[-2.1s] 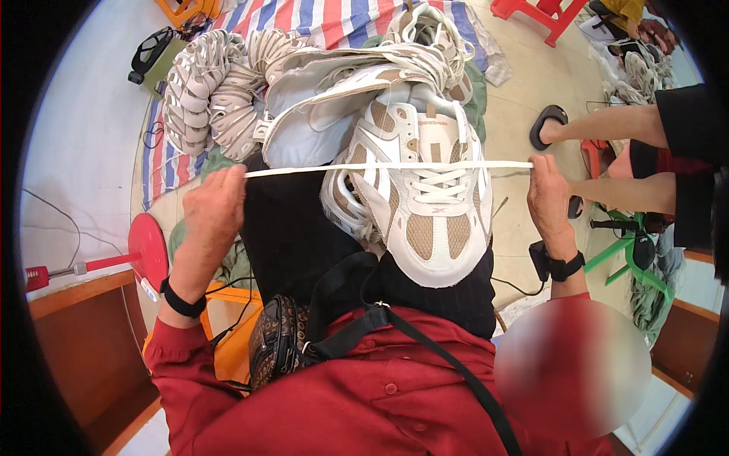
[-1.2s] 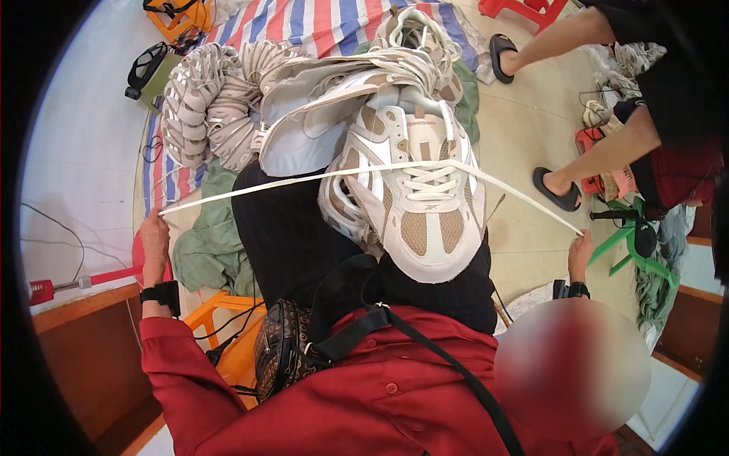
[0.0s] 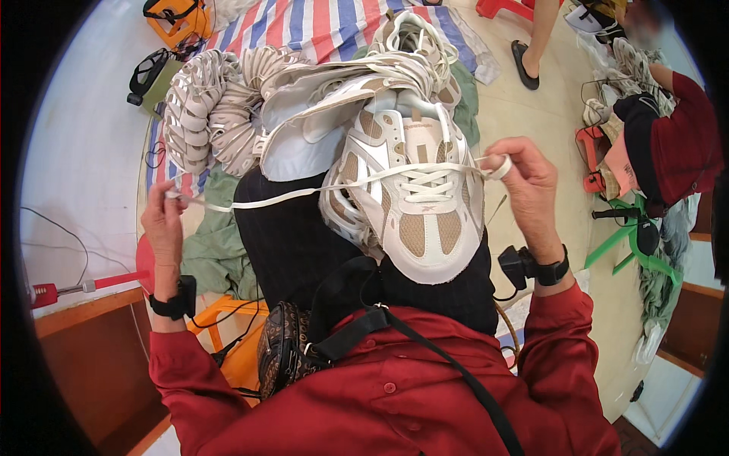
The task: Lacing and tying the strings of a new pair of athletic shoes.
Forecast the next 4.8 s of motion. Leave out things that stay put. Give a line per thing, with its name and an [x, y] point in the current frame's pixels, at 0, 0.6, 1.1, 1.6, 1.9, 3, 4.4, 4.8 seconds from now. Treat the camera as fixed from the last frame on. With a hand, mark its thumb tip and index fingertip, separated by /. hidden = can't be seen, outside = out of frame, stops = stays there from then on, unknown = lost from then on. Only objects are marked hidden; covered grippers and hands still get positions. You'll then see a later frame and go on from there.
flat white shoelace: [426, 172] [426, 174] [425, 177] [428, 178] [436, 177] [416, 184] [416, 179] [415, 191]
left hand: [169, 193]/[173, 186] [381, 160]/[384, 155] [385, 160]/[385, 157] [388, 161]/[397, 149] [398, 165]/[412, 147] [362, 180]/[373, 164] [392, 163]/[386, 165] [398, 161]/[394, 159]
right hand: [494, 157]/[491, 148] [469, 159]/[470, 155] [468, 159]/[464, 153] [462, 159]/[463, 154] [474, 164]/[467, 153] [447, 163]/[442, 154] [445, 155]/[444, 150] [412, 145]/[412, 144]

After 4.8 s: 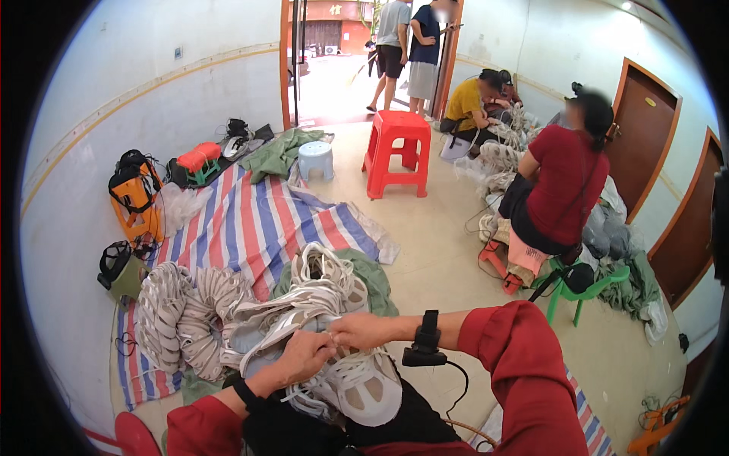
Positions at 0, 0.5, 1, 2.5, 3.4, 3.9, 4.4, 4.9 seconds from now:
white and tan sneaker upper: [358, 374] [354, 367] [348, 392] [355, 364] [352, 366] [347, 365] [355, 365] [353, 366]
flat white shoelace: [350, 368] [345, 371] hidden [353, 350] [346, 353] [341, 353] [350, 352] [348, 351]
left hand: [331, 353]/[329, 352] [384, 402]/[383, 397] [399, 417]/[397, 411] [327, 353]/[326, 352] [243, 376]/[242, 378] [278, 385]/[278, 375] [341, 362]/[338, 358] [333, 358]/[327, 357]
right hand: [338, 340]/[339, 339] [318, 354]/[324, 348] [212, 380]/[212, 380] [387, 311]/[376, 322] [372, 345]/[376, 347] [368, 333]/[365, 330] [353, 340]/[355, 336] [356, 337]/[360, 337]

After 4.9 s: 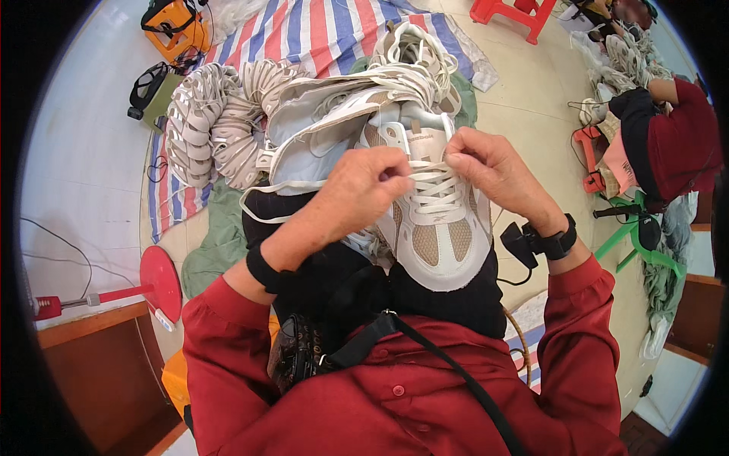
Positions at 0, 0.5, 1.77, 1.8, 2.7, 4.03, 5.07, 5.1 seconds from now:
left hand: [408, 183]/[399, 179] [393, 183]/[386, 182] [394, 177]/[400, 158] [391, 174]/[396, 157] [403, 177]/[413, 155] [332, 183]/[334, 180] [168, 194]/[169, 179] [160, 193]/[160, 178]
right hand: [451, 160]/[456, 162] [549, 126]/[545, 115] [590, 120]/[589, 115] [581, 121]/[580, 115] [457, 166]/[447, 154] [549, 154]/[546, 150] [576, 198]/[575, 190] [570, 194]/[569, 186]

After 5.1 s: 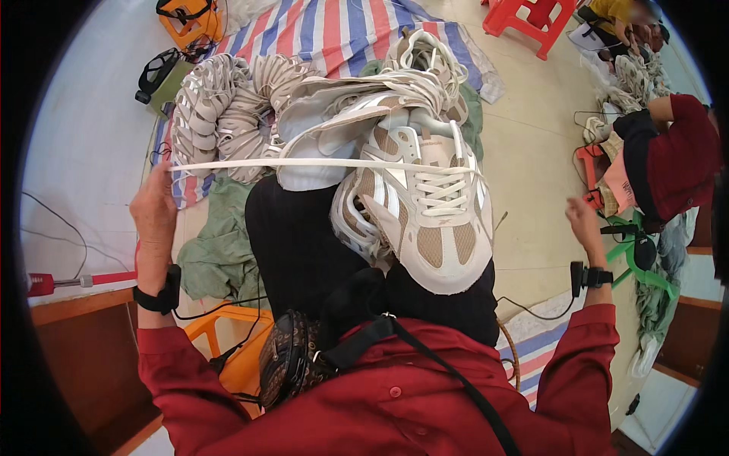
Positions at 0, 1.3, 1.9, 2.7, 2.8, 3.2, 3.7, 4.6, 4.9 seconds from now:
flat white shoelace: [439, 177] [442, 170] [441, 189] [438, 187] [439, 187] [446, 186] [430, 193] [448, 198] [447, 195]
left hand: [165, 179]/[166, 164] [391, 165]/[412, 153] [426, 159]/[460, 114] [421, 142]/[426, 135] [422, 145]/[419, 137] [436, 148]/[418, 144] [416, 162]/[409, 148] [434, 153]/[433, 149] [433, 152]/[434, 148]
right hand: [570, 210]/[569, 202] [544, 157]/[545, 171] [444, 154]/[436, 155] [445, 157]/[446, 151] [448, 153]/[448, 151] [469, 160]/[468, 156] [449, 175]/[451, 169] [471, 175]/[471, 174] [458, 167]/[461, 165]

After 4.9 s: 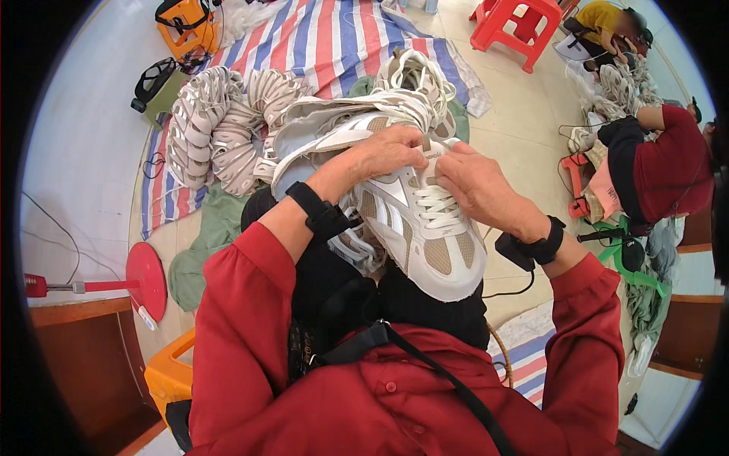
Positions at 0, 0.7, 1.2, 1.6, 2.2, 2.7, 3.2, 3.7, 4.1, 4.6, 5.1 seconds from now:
flat white shoelace: [435, 205] [432, 205] [425, 216] [426, 215] [430, 204] [413, 184] [411, 184] [414, 189] [422, 189] stops
left hand: [421, 166]/[422, 162] [415, 178]/[417, 169] [407, 192]/[395, 188] [406, 192]/[402, 190] [407, 201]/[410, 193] [194, 219]/[197, 223] [183, 235]/[190, 241] [204, 258]/[205, 262] [290, 233]/[297, 206] [275, 215]/[286, 199] [249, 232]/[259, 211]
right hand: [445, 179]/[448, 177] [445, 178]/[446, 175] [437, 187]/[430, 180] [428, 185]/[422, 178] [428, 167]/[423, 170] [441, 151]/[440, 161] [445, 169]/[440, 165] [446, 165]/[446, 159] [447, 193]/[450, 182] [439, 175]/[444, 178] [452, 177]/[450, 171]

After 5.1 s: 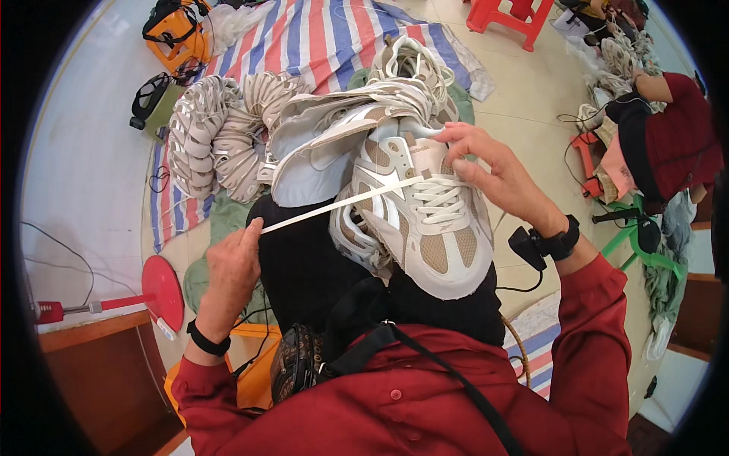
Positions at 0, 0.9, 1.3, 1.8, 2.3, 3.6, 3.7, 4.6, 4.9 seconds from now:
white and tan sneaker upper: [431, 212] [449, 245] [469, 213] [434, 207] [448, 199] [434, 211] stops
flat white shoelace: [425, 187] [431, 212] [458, 211] [402, 217] [400, 253] [434, 200] stops
left hand: [252, 242]/[259, 219] [418, 224]/[439, 182] [328, 245]/[335, 241] [284, 280]/[294, 265] [400, 234]/[414, 208] [419, 167]/[417, 162] [412, 177]/[410, 174] [410, 184]/[406, 181] [420, 179]/[413, 174]
right hand: [458, 170]/[455, 163] [454, 218]/[453, 210] [568, 213]/[562, 206] [479, 237]/[474, 234] [412, 239]/[411, 228] [416, 149]/[415, 143] [419, 151]/[419, 144] [420, 148]/[424, 142] [428, 144]/[426, 134]

